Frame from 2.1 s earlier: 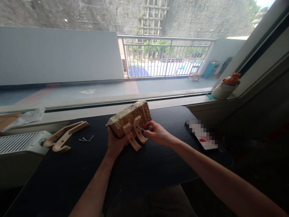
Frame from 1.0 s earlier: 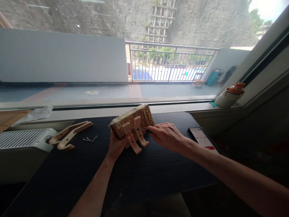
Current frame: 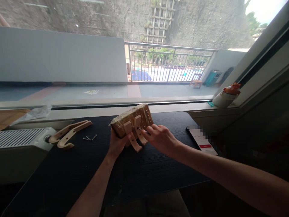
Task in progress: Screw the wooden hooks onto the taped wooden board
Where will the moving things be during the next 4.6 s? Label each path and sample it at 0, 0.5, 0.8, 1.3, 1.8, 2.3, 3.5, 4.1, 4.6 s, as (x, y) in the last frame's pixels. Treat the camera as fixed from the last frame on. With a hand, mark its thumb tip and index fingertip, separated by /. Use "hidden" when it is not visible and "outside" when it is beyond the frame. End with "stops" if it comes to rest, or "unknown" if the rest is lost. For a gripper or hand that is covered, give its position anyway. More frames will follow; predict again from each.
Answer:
taped wooden board with two hooks: (133, 122) (132, 121) (133, 121) (133, 121) (132, 121) (141, 140) (146, 156) (149, 159) (148, 156)
black-handled screwdriver: (146, 131) (150, 129) (144, 129) (152, 130) (144, 129) (158, 127) (149, 144) hidden hidden
left hand: (131, 133)/(121, 126) (132, 133)/(121, 126) (131, 134)/(121, 126) (132, 134)/(122, 126) (131, 132)/(121, 125) (129, 133)/(131, 129) (141, 152)/(136, 139) (128, 151)/(120, 140) (128, 155)/(125, 147)
right hand: (150, 135)/(143, 133) (148, 133)/(147, 128) (151, 133)/(147, 135) (150, 133)/(150, 130) (148, 133)/(145, 132) (158, 128)/(156, 132) (158, 155)/(152, 154) unknown

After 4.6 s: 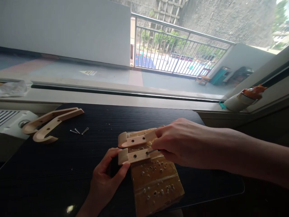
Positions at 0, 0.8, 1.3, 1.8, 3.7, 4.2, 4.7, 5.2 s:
taped wooden board with two hooks: (154, 169) (151, 174) (153, 173) (153, 173) (153, 171) (153, 170) (153, 169) (153, 167)
black-handled screwdriver: hidden (147, 152) (151, 150) (154, 149) (150, 145) (151, 144) (154, 140) (165, 142)

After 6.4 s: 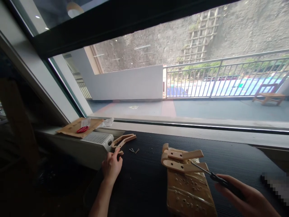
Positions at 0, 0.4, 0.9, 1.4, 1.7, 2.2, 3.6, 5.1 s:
black-handled screwdriver: (215, 177) (223, 179) (233, 198) (224, 202) (221, 202) (227, 202) (224, 193) (212, 183)
wooden hook: (121, 144) (118, 141) (175, 191) (185, 197) (182, 191) (183, 185) (183, 188) (182, 190)
metal screw: (131, 151) (131, 151) (131, 151) (131, 151) (131, 151) (131, 151) (131, 151) (124, 151)
left hand: (120, 156)/(120, 149) (122, 150)/(122, 147) (153, 195)/(157, 199) (168, 197)/(169, 182) (163, 191)/(165, 179) (164, 187)/(166, 174) (164, 202)/(165, 184) (127, 151)/(126, 151)
right hand: (217, 190)/(211, 179) (228, 194)/(220, 183) (224, 204)/(219, 195) (213, 206)/(209, 202) (213, 213)/(205, 196) (212, 204)/(204, 189) (208, 196)/(204, 186) (202, 187)/(198, 183)

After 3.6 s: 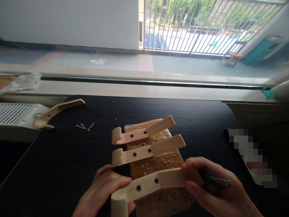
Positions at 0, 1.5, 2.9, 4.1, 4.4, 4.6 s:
black-handled screwdriver: (211, 179) (197, 169) (198, 173) (198, 171) (208, 182) (208, 181)
wooden hook: (154, 182) (152, 182) (166, 185) (175, 186) (179, 189) (180, 188)
metal screw: (80, 127) (65, 132) (151, 179) hidden hidden hidden
left hand: (126, 200)/(126, 183) (58, 137)/(60, 134) outside (169, 192)/(164, 203) (168, 192)/(165, 201) (167, 192)/(165, 202)
right hand: (187, 182)/(183, 170) (183, 180)/(175, 167) (188, 183)/(177, 172) (187, 181)/(178, 171) (204, 192)/(191, 169) (203, 194)/(192, 173)

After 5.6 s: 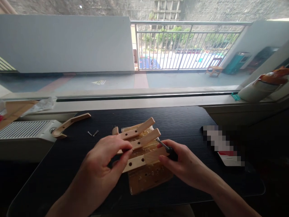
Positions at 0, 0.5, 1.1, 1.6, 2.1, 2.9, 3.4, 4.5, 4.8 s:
black-handled screwdriver: (170, 151) (174, 160) (173, 152) (169, 150) (166, 150) (165, 148) (166, 149) (167, 164) (162, 160)
wooden hook: (143, 160) (142, 168) (142, 159) (141, 155) (141, 158) (149, 158) (150, 158) (150, 156) (149, 155)
metal screw: hidden hidden (124, 155) (126, 152) (120, 146) hidden hidden hidden hidden
right hand: (163, 156)/(158, 151) (163, 160)/(158, 156) (163, 154)/(159, 147) (159, 153)/(154, 147) (160, 152)/(153, 149) (160, 153)/(153, 150) (160, 153)/(153, 149) (173, 167)/(162, 167) (169, 164)/(158, 166)

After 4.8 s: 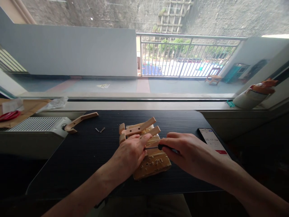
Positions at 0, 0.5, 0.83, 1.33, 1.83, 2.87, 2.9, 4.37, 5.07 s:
black-handled screwdriver: (161, 146) (157, 146) (156, 145) (156, 145) (154, 146) (146, 144) (146, 144) (149, 144) (148, 142)
left hand: (145, 148)/(154, 136) (146, 151)/(152, 139) (146, 151)/(153, 138) (145, 148)/(153, 142) (145, 149)/(151, 143) (144, 148)/(147, 142) (144, 147)/(147, 142) (147, 149)/(147, 155) (146, 150)/(144, 154)
right hand: (167, 149)/(158, 152) (164, 149)/(159, 154) (164, 147)/(162, 153) (162, 147)/(160, 153) (161, 146)/(160, 156) (151, 145)/(147, 151) (151, 145)/(147, 151) (156, 144)/(156, 150) (155, 144)/(156, 147)

